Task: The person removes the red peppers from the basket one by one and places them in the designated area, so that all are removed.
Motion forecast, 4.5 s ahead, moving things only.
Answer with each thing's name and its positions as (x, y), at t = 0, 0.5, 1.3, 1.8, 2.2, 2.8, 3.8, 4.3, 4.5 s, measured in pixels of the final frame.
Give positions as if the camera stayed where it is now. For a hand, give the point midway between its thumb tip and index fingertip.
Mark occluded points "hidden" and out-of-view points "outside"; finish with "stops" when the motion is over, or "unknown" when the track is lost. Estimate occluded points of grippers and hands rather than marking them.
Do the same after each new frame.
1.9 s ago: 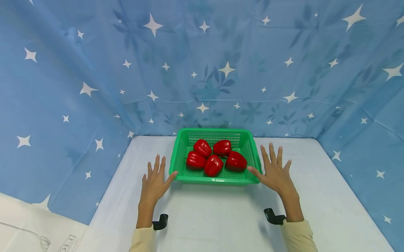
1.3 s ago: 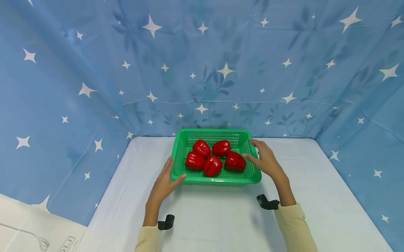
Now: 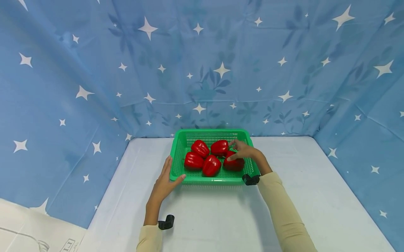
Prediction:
red bell pepper: (234, 162) (233, 162) (233, 162) (233, 162) (232, 159) (239, 142) (271, 146) (270, 150) (268, 152)
right hand: (232, 152) (233, 157) (233, 160) (232, 158) (233, 155) (245, 137) (278, 145) (277, 151) (276, 153)

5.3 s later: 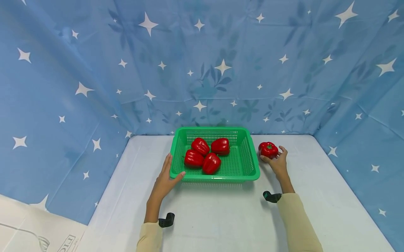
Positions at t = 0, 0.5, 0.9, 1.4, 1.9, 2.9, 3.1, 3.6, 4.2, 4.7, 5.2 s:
right hand: (276, 152) (276, 151) (280, 150) (284, 139) (264, 122) (229, 139) (230, 140) (229, 142) stops

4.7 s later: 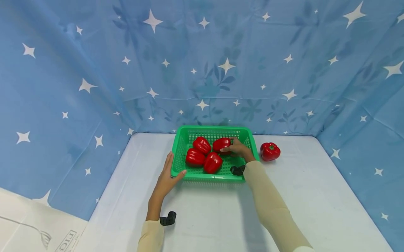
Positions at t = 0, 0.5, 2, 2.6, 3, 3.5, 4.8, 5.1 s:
red bell pepper: (222, 146) (222, 145) (230, 140) (233, 136) (237, 132) (248, 125) (296, 138) (296, 147)
right hand: (228, 144) (229, 144) (236, 137) (239, 132) (241, 127) (255, 121) (302, 134) (302, 144)

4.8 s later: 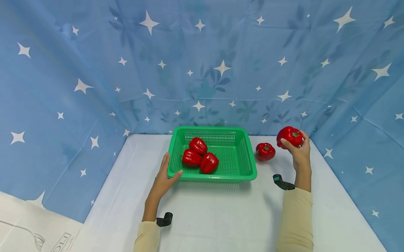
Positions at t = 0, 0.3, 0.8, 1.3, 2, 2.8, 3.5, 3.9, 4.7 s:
red bell pepper: (290, 138) (290, 147) (287, 154) (285, 156) stops
right hand: (296, 134) (296, 144) (293, 150) (289, 152) (288, 152) (289, 154) (293, 153) (299, 147) (288, 129)

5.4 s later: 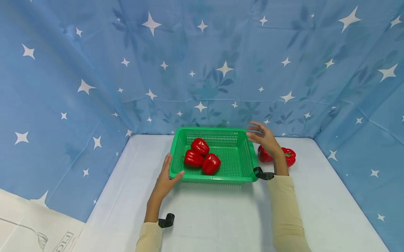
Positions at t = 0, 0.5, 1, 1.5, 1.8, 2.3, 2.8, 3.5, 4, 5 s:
red bell pepper: (211, 165) (211, 165) (211, 165) (211, 165) (211, 165) (211, 165) (211, 165) (212, 164) (215, 161) (224, 146)
right hand: (253, 128) (235, 139) (223, 150) (219, 157) (216, 159) (215, 160) (214, 161) (217, 160) (219, 157) (228, 142)

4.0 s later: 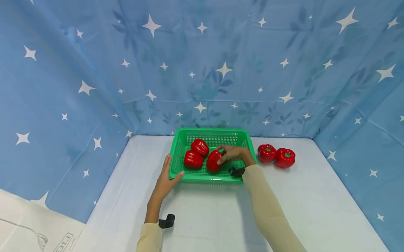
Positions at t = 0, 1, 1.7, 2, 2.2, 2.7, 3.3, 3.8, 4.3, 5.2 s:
red bell pepper: (215, 161) (224, 146) (234, 142) (239, 142) (242, 143) (254, 144) (273, 153) (276, 165) (272, 170) (273, 167)
right hand: (219, 158) (227, 143) (241, 139) (247, 139) (249, 140) (262, 142) (278, 153) (281, 165) (278, 170) (276, 168)

